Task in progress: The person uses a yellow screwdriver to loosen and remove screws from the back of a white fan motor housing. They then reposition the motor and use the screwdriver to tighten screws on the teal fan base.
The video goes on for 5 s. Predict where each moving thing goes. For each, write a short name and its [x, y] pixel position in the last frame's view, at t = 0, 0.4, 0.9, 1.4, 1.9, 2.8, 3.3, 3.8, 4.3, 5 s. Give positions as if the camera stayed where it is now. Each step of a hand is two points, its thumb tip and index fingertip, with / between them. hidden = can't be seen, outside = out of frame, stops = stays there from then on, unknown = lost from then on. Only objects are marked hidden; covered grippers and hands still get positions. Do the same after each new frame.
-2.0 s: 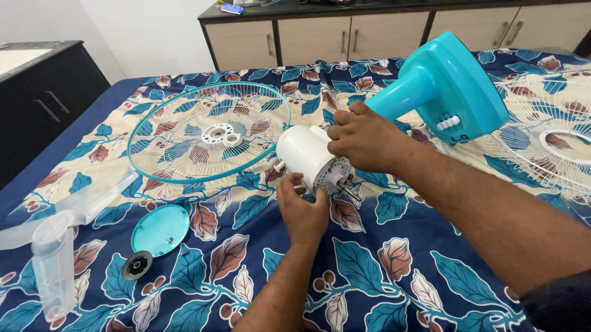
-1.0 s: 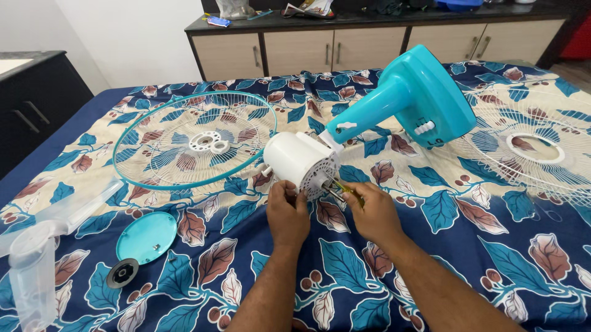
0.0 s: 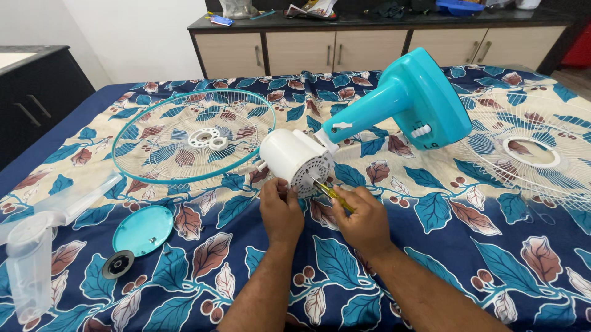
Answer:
left hand: [294, 187]/[285, 183] [295, 188]/[285, 184] [302, 191]/[294, 188] [320, 197]/[316, 195] [325, 198]/[319, 196] [325, 183]/[331, 189] [330, 190]/[330, 194] [331, 191]/[328, 195] stops
right hand: [334, 201]/[336, 186] [333, 200]/[335, 186] [327, 203]/[329, 189] [328, 190]/[329, 193] [337, 188]/[335, 194] [338, 200]/[349, 193] [337, 204]/[339, 201] [334, 207]/[339, 201] [335, 208]/[340, 203] [338, 203]/[339, 198]

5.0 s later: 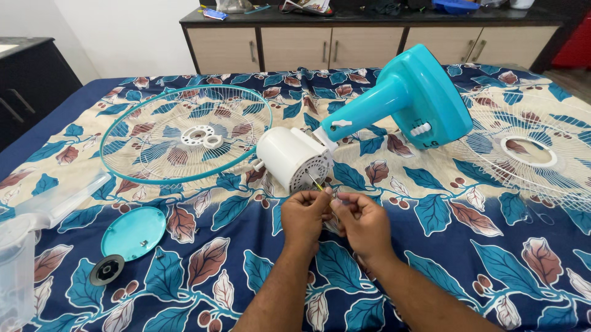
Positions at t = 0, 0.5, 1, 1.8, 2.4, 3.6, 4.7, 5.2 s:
yellow screwdriver: [326, 193] [334, 202] [334, 201] [330, 192] [338, 196] [330, 198] [242, 206] [242, 209]
left hand: [329, 189]/[325, 198] [327, 187]/[325, 196] [326, 186]/[329, 193] [326, 188]/[333, 186] [328, 188]/[335, 184] [323, 190]/[327, 188] [247, 208]/[241, 205] [248, 210]/[241, 206]
right hand: [335, 203]/[336, 198] [344, 202]/[335, 208] [332, 208]/[336, 195] [341, 195]/[340, 199] [350, 194]/[342, 201] [338, 203]/[338, 203] [306, 175]/[311, 171] [307, 176]/[314, 172]

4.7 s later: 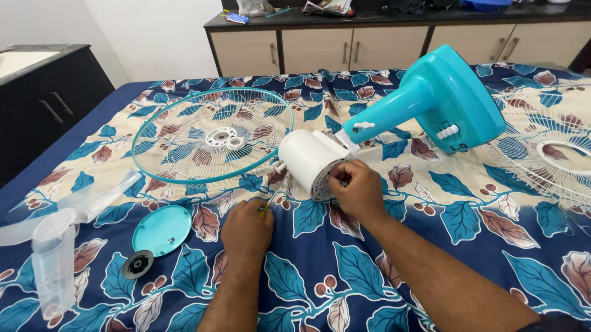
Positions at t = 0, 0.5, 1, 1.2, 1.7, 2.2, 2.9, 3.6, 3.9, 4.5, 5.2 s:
yellow screwdriver: [266, 208] [266, 211] [266, 211] [261, 214] [255, 211] [249, 208] [249, 208] [249, 208] [249, 208] [249, 208] [261, 240]
left hand: [269, 210]/[264, 207] [270, 212]/[264, 208] [271, 213]/[263, 208] [271, 213]/[258, 203] [218, 246]/[206, 235] [190, 249]/[191, 241] [197, 237]/[197, 231] [195, 242]/[191, 233] [159, 228]/[148, 215] [150, 226]/[140, 212] [240, 255]/[225, 239]
right hand: [329, 179]/[334, 176] [330, 180]/[337, 177] [334, 183]/[339, 180] [322, 189]/[326, 190] [243, 230]/[248, 225] [224, 225]/[229, 220] [219, 224]/[217, 218] [213, 227]/[211, 225] [186, 224]/[187, 220] [180, 217]/[180, 215] [244, 228]/[246, 225]

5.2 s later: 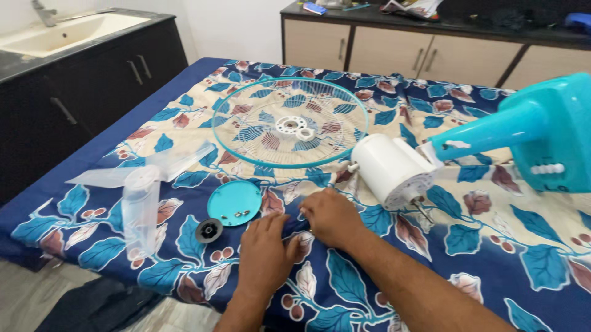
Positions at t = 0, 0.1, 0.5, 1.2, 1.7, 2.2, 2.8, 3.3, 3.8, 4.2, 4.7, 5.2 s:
yellow screwdriver: [323, 230] [324, 235] [359, 248] [571, 239] outside outside [395, 249] [350, 264] [353, 267] [358, 264] [486, 248] [493, 254]
small scissors: hidden hidden outside hidden hidden hidden [363, 234] [259, 212] [253, 201] [273, 203] [312, 206] [312, 206]
left hand: [298, 238]/[286, 219] [305, 247]/[289, 219] [308, 251]/[290, 223] [414, 280]/[409, 242] [453, 293]/[437, 246] [483, 290]/[473, 251] [331, 234]/[327, 229] [247, 198]/[238, 195] [238, 186]/[241, 182] [292, 190]/[287, 184] [433, 209]/[405, 180] [421, 220]/[405, 203]
right hand: [304, 213]/[305, 211] [319, 234]/[307, 219] [362, 246]/[342, 236] [548, 234]/[556, 227] outside outside [368, 253]/[377, 233] [334, 266]/[342, 253] [337, 270]/[345, 258] [339, 265]/[348, 256] [448, 235]/[458, 235] [459, 242]/[473, 216]

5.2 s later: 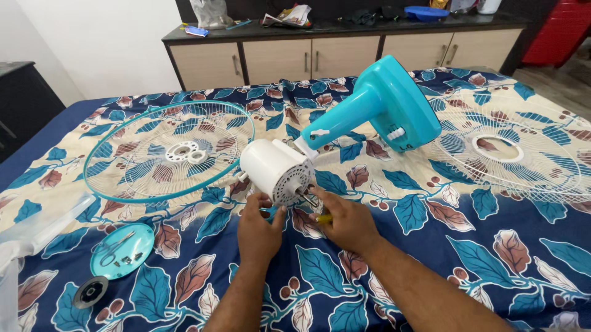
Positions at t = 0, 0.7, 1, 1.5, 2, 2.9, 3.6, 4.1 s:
teal fan body with white motor housing: [339, 120] [336, 122] [336, 120] [333, 119] [331, 119] [329, 117] [339, 131] [344, 146]
yellow screwdriver: [323, 219] [318, 205] [322, 205] [323, 190] [288, 210] [206, 227] stops
left hand: [283, 210]/[267, 200] [260, 199]/[254, 205] [278, 202]/[244, 192] [281, 211]/[254, 179] [305, 223]/[294, 202] [288, 212]/[242, 188] [254, 202]/[234, 185] [247, 196]/[241, 192]
right hand: [312, 218]/[316, 192] [311, 209]/[319, 209] [309, 217]/[325, 197] [333, 201]/[333, 187] [305, 197]/[286, 215] [396, 136]/[451, 118] [421, 163]/[450, 156] [392, 180]/[427, 172]

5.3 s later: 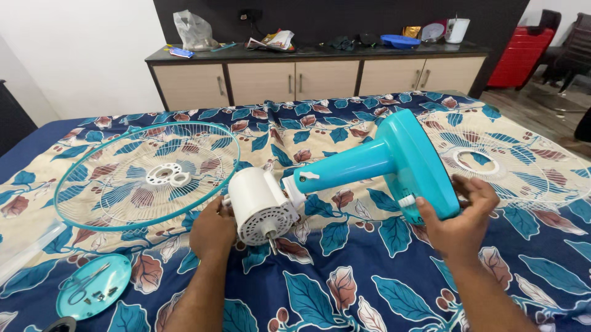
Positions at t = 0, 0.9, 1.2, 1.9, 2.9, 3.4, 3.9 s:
teal fan body with white motor housing: [340, 169] [340, 167] [341, 170] [342, 174] [338, 181] stops
left hand: [224, 207]/[219, 198] [228, 204]/[223, 202] [221, 199]/[222, 212] [225, 202]/[224, 210] [218, 204]/[211, 194] [301, 249]/[252, 199] [297, 249]/[261, 203]
right hand: [421, 200]/[473, 176] [411, 210]/[450, 202] [413, 208]/[452, 201] [412, 207]/[450, 198] [400, 226]/[429, 211] [320, 181]/[320, 164] [317, 177]/[318, 174]

